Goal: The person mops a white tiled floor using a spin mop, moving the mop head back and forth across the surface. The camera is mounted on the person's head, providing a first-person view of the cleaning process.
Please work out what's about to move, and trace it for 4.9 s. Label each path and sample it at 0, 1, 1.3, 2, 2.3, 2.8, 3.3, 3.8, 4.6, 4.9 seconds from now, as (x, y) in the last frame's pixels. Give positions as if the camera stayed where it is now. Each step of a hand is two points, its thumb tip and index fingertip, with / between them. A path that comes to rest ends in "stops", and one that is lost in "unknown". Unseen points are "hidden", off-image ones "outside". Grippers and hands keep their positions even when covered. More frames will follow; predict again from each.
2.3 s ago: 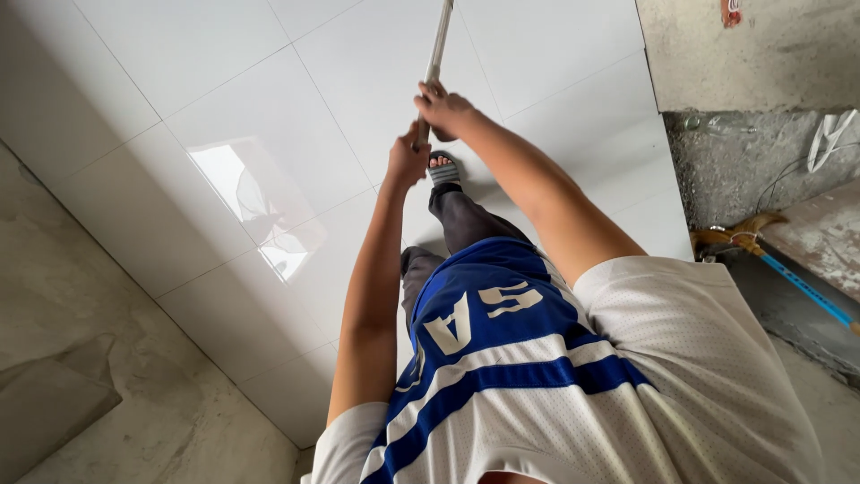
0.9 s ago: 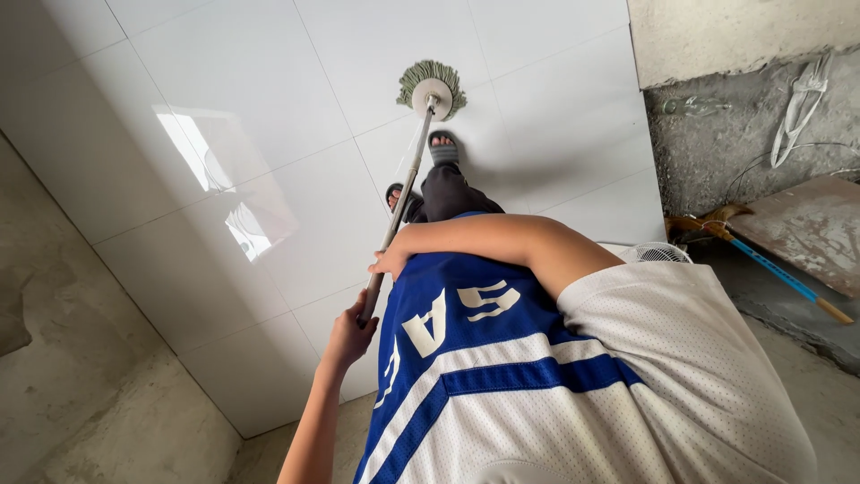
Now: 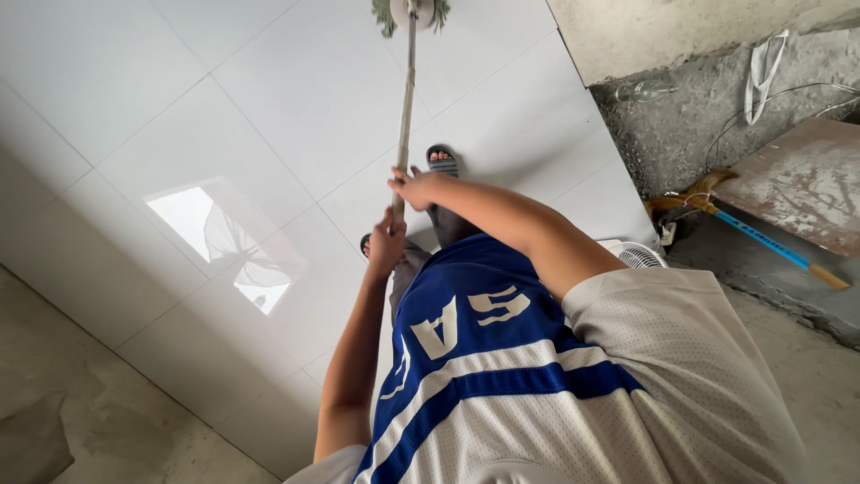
spin mop with green strands: (407, 108) (436, 79) (424, 163) (397, 237) (410, 196) (465, 73) (492, 83) (486, 193) (451, 274) (484, 234)
left hand: (405, 219)/(392, 204) (428, 192)/(412, 170) (389, 290)/(379, 261) (359, 371)/(350, 352) (374, 327)/(365, 310) (442, 174)/(441, 170) (470, 174)/(464, 162) (434, 299)/(430, 278) (406, 404)/(400, 377) (439, 353)/(431, 329)
right hand: (417, 202)/(392, 183) (417, 190)/(410, 147) (387, 276)/(379, 231) (372, 348)/(351, 330) (382, 314)/(366, 285) (451, 154)/(429, 133) (473, 154)/(462, 135) (440, 282)/(437, 253) (413, 350)/(412, 340) (438, 304)/(440, 301)

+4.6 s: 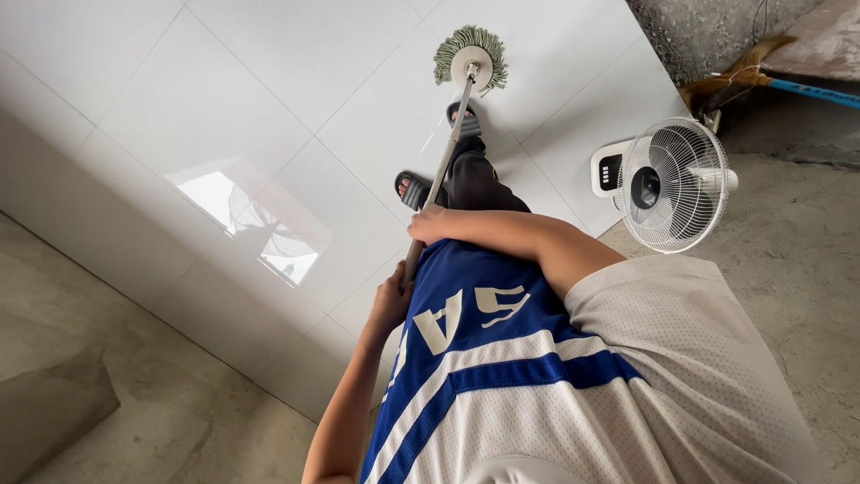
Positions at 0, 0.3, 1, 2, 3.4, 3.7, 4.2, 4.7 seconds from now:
spin mop with green strands: (451, 141) (485, 91) (527, 19) (478, 170) (505, 62) (460, 137) (428, 214) (425, 159)
left hand: (415, 284)/(407, 260) (447, 228)/(437, 207) (497, 134)/(484, 110) (425, 296)/(419, 272) (489, 183)/(492, 189) (461, 267)/(465, 277) (449, 334)/(457, 338) (448, 268)/(457, 272)
right hand: (422, 241)/(420, 232) (445, 189)/(446, 185) (497, 108)/(492, 96) (436, 254)/(430, 243) (489, 154)/(482, 152) (462, 225)/(456, 226) (446, 287)/(441, 285) (439, 234)/(439, 232)

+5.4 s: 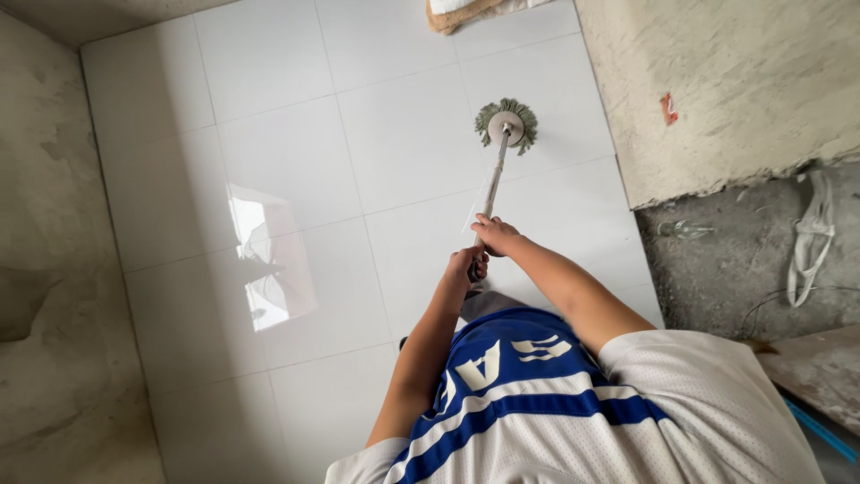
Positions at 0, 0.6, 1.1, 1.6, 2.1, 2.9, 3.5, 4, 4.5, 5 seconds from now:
spin mop with green strands: (497, 172) (437, 252) (403, 308) (417, 265) (438, 172) (411, 231) (381, 295) (377, 239) (369, 147) (372, 153)
left hand: (482, 244)/(484, 252) (414, 359)/(420, 369) (377, 437)/(385, 449) (408, 370)/(416, 379) (445, 250)/(446, 259) (413, 334)/(422, 341) (380, 417)/(392, 425) (383, 336)/(394, 342) (383, 212)/(392, 219) (384, 221)/(394, 229)
right hand: (485, 248)/(474, 230) (430, 340)/(417, 334) (398, 405)/(388, 398) (419, 344)/(410, 339) (450, 247)/(434, 239) (426, 319)/(410, 312) (401, 385)/(383, 384) (397, 321)/(385, 317) (390, 205)/(385, 207) (397, 212)/(389, 212)

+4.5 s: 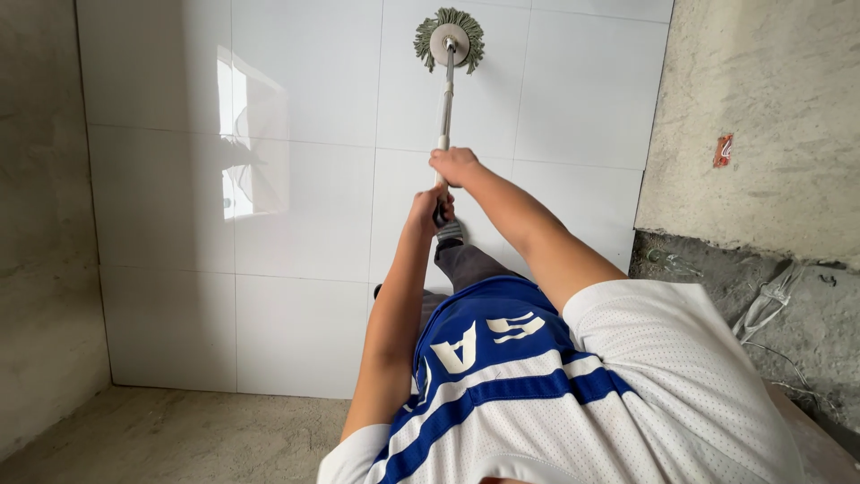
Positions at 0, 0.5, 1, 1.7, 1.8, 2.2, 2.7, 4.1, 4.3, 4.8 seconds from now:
spin mop with green strands: (447, 100) (448, 107) (397, 226) (381, 211) (382, 194) (376, 93) (376, 75) (311, 155) (317, 104) (332, 68)
left hand: (443, 182)/(450, 193) (441, 193)/(447, 204) (389, 334)/(399, 341) (388, 313)/(399, 322) (393, 286)/(401, 295) (386, 171)/(394, 183) (377, 159)/(383, 175) (293, 248)/(297, 224) (304, 178)/(297, 144) (327, 127)/(337, 116)
right hand: (444, 170)/(437, 169) (448, 179)/(439, 175) (405, 302)/(383, 278) (379, 255)/(389, 259) (384, 232)/(389, 241) (378, 135)/(401, 129) (383, 126)/(399, 116) (314, 197)/(322, 182) (319, 134)/(336, 125) (337, 109)/(336, 112)

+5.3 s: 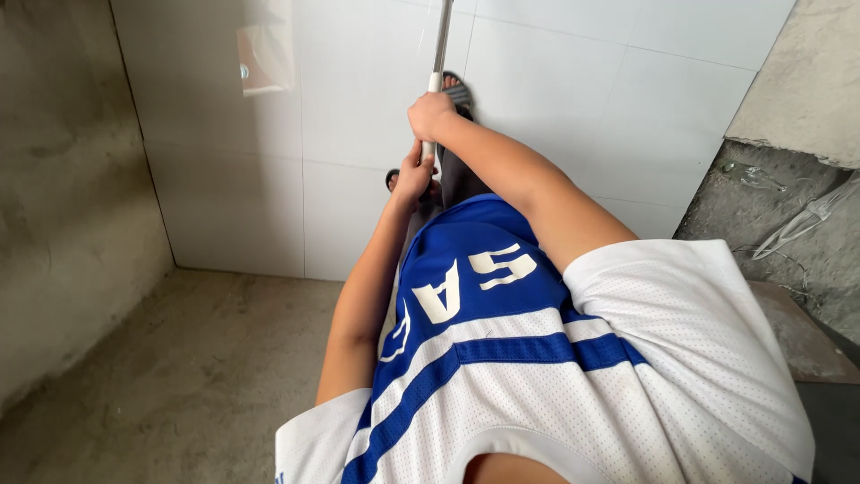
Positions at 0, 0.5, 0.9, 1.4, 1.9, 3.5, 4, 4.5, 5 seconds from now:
spin mop with green strands: (442, 34) (390, 141) (400, 122) (435, 43) outside (428, 117) (433, 61) (409, 103) (388, 139)
left hand: (432, 154)/(419, 139) (374, 271)/(364, 249) (392, 242)/(382, 222) (426, 139)/(415, 120) (521, 38)/(490, 62) (441, 178)/(432, 175) (441, 91)/(439, 73) (442, 106)/(432, 78) (401, 240)/(387, 220)
right hand: (419, 121)/(424, 120) (364, 234)/(376, 231) (376, 207)/(388, 204) (416, 97)/(428, 99) (458, 36)/(463, 36) (425, 141)/(427, 136) unknown

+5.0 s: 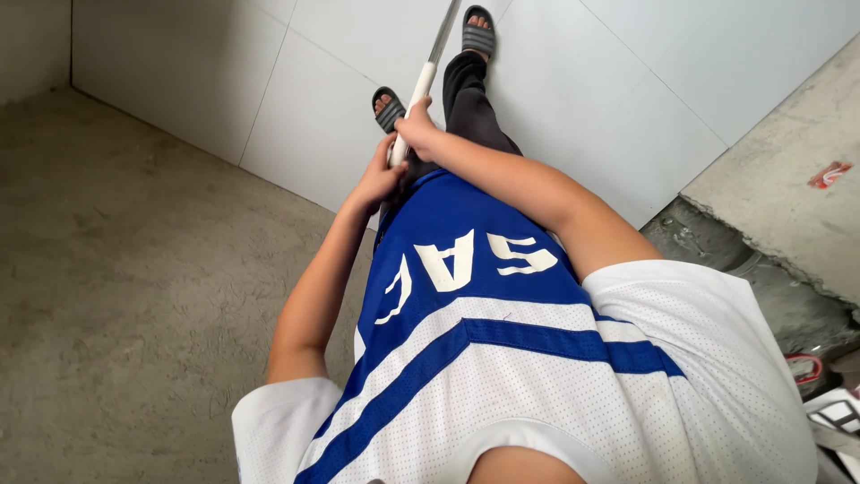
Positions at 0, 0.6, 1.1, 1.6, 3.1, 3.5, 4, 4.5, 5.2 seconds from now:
spin mop with green strands: (441, 38) (416, 38) (457, 43) outside outside outside outside (284, 28) outside
left hand: (410, 161)/(401, 133) (395, 150)/(385, 121) (461, 45)/(452, 19) (441, 83)/(428, 48) (408, 84)/(399, 87) (482, 7)/(477, 12) (373, 82)/(367, 92) (236, 198)/(234, 182) (295, 24)/(285, 7)
right hand: (394, 123)/(433, 97) (391, 111)/(420, 81) (449, 1)/outside (429, 32)/outside (429, 40)/(427, 39) outside (390, 33)/(393, 32) (283, 167)/(267, 154) outside

